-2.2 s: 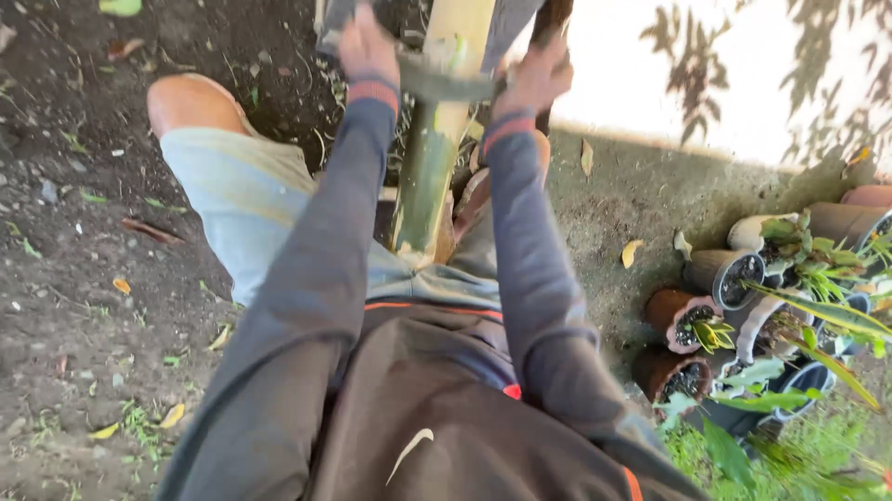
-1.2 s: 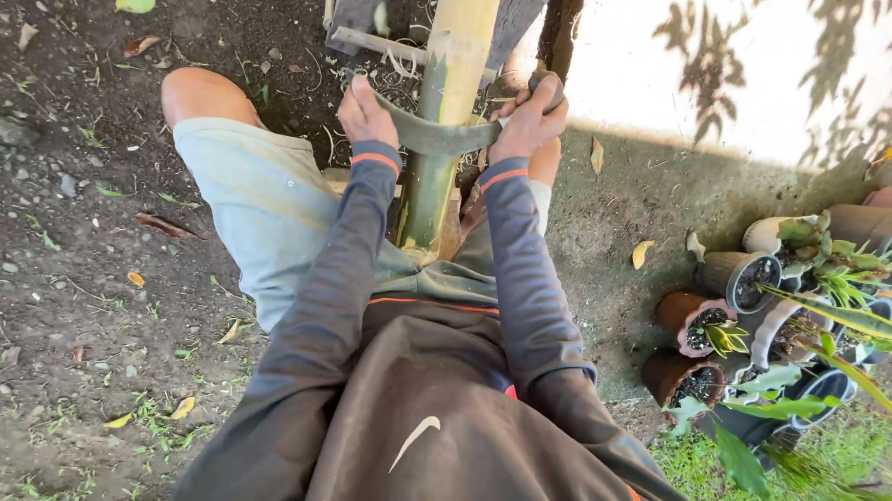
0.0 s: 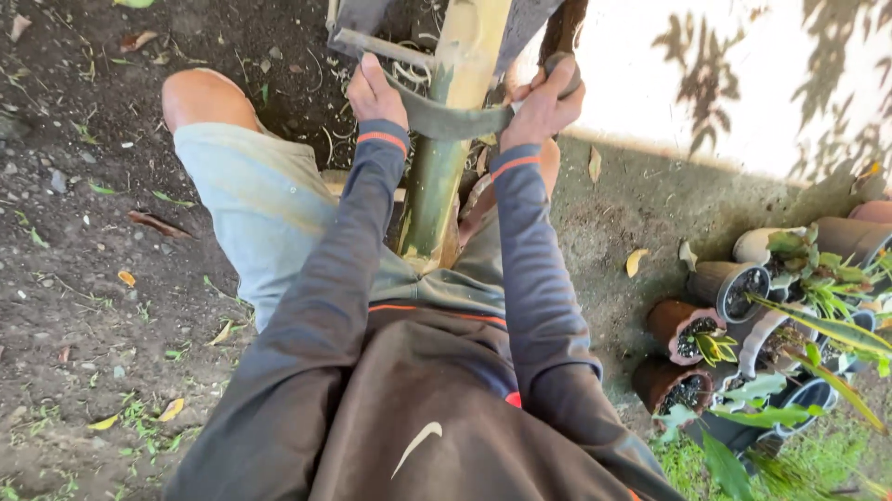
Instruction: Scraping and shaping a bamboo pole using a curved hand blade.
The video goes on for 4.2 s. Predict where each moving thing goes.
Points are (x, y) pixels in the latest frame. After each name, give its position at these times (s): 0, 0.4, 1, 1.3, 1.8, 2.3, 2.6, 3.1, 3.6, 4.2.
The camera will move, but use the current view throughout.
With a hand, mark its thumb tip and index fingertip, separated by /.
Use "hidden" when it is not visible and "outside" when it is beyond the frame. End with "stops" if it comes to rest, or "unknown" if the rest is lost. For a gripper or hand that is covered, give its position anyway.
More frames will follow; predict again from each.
curved hand blade: (454, 124) (483, 70) (450, 145) (454, 117) (448, 155) (449, 150) (452, 144) (478, 80) (424, 139) (587, 81)
right hand: (572, 54)/(560, 55) (602, 8)/(584, 25) (554, 79)/(542, 86) (565, 66)/(554, 73) (557, 87)/(545, 93) (557, 95)/(544, 102) (560, 98)/(548, 103) (609, 35)/(592, 36) (453, 166)/(484, 152) (566, 110)/(530, 125)

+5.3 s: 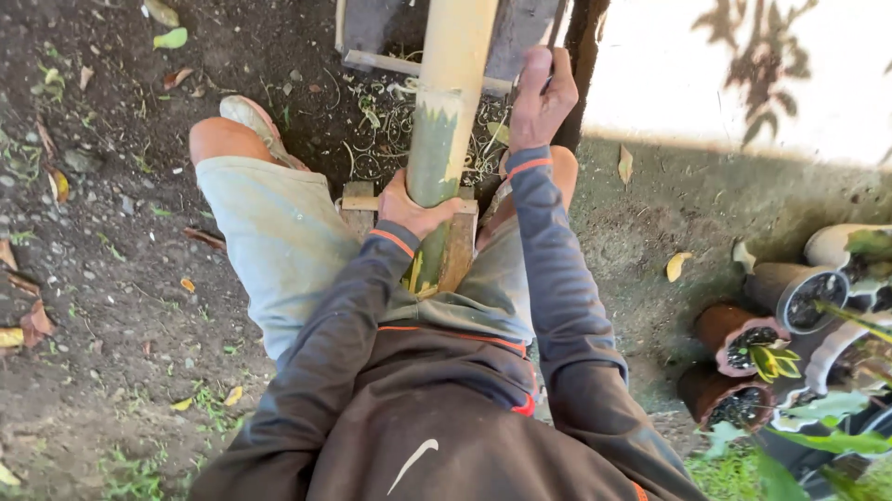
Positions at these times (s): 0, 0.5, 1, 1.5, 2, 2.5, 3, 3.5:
curved hand blade: (556, 31) (414, 158) (425, 174) (431, 182) (441, 151) (446, 140) (446, 129) (441, 139)
partly scraped bamboo pole: (442, 136) (436, 203) stops
left hand: (459, 205)/(423, 177) (362, 90)/(365, 95) (358, 126)/(360, 129) (354, 129)/(359, 133) (357, 96)/(353, 85) (365, 76)/(360, 64) (368, 67)/(361, 51) (365, 66)/(362, 53)
right hand: (541, 59)/(527, 71) (460, 168)/(468, 158) (510, 134)/(517, 126) (523, 132)/(508, 144) (535, 96)/(516, 108) (542, 79)/(523, 96) (545, 75)/(523, 91) (549, 79)/(530, 92)

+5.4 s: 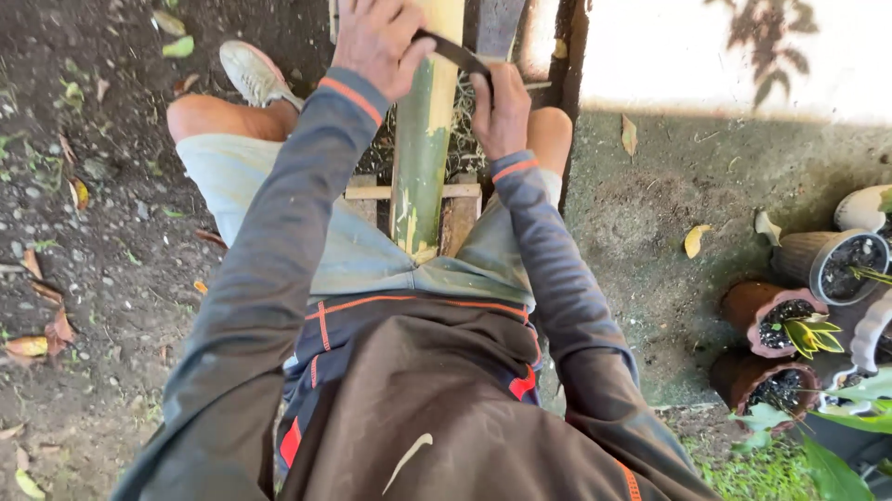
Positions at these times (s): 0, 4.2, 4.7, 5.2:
curved hand blade: (457, 54) (462, 25) (471, 14) (470, 11)
left hand: (430, 39)/(418, 22) (420, 15)/(391, 4) (417, 10)/(403, 10) (413, 14)/(402, 12)
right hand: (480, 69)/(486, 71) (481, 52)/(502, 16) (483, 44)/(496, 4) (481, 35)/outside

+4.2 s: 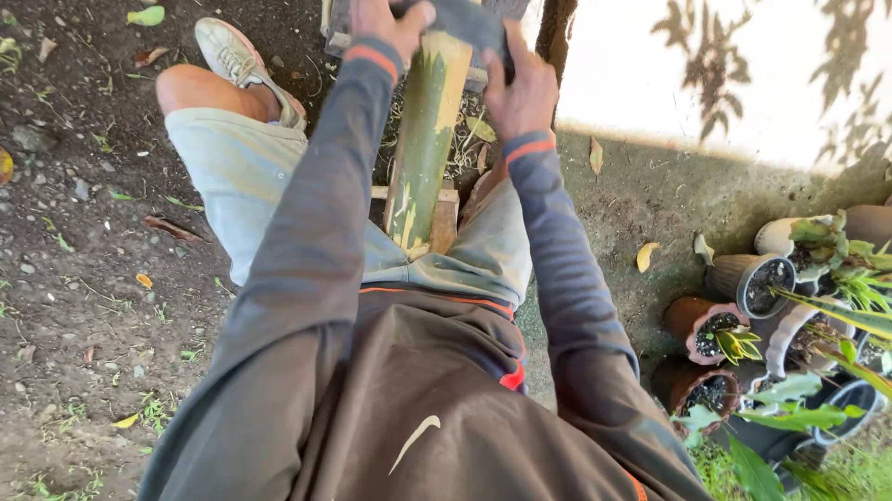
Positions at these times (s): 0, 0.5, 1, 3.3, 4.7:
right hand: (486, 49)/(508, 18) (490, 42)/(506, 5) (487, 33)/(507, 3) (482, 53)/(510, 29) (486, 60)/(510, 42)

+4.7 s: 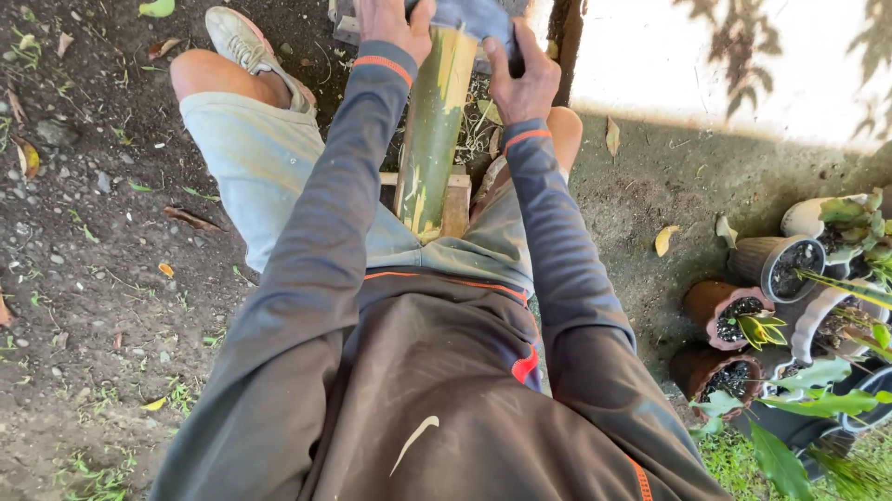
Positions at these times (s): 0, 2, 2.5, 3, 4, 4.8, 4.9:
curved hand blade: (478, 15) (469, 19) (461, 78) (470, 45) (465, 43) (526, 25) (545, 9)
right hand: (484, 47)/(509, 28) (474, 29)/(506, 7) (469, 85)/(495, 67) (475, 64)/(505, 51) (474, 62)/(503, 51) (525, 44)/(536, 65) (535, 17)/(532, 41)

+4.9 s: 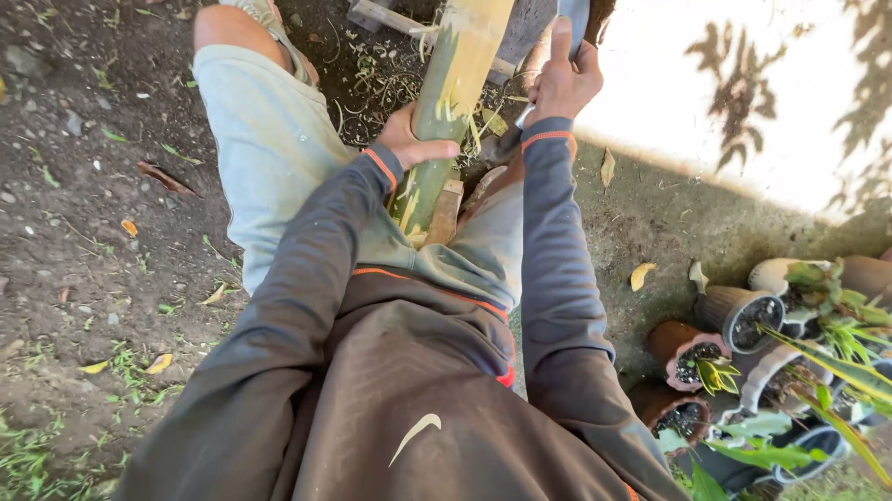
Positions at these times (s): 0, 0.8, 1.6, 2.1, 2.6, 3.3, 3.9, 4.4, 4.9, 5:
curved hand blade: (573, 17) outside (606, 23) outside (507, 0) (470, 99) (490, 54) (497, 17) (480, 97) (491, 51)
partly scraped bamboo pole: (446, 109) (482, 65) (453, 100) (475, 92) stops
left hand: (453, 149)/(446, 110) (475, 83)/(441, 26) (485, 56)/(486, 39) unknown
right hand: (562, 23)/(555, 47) (557, 28)/(553, 62) (598, 44)/(581, 70) (545, 28)/(552, 64) (538, 20)/(529, 46) (495, 84)/(505, 91) (517, 40)/(524, 55) (526, 11)/(532, 27) (504, 77)/(511, 86) (516, 48)/(519, 56)

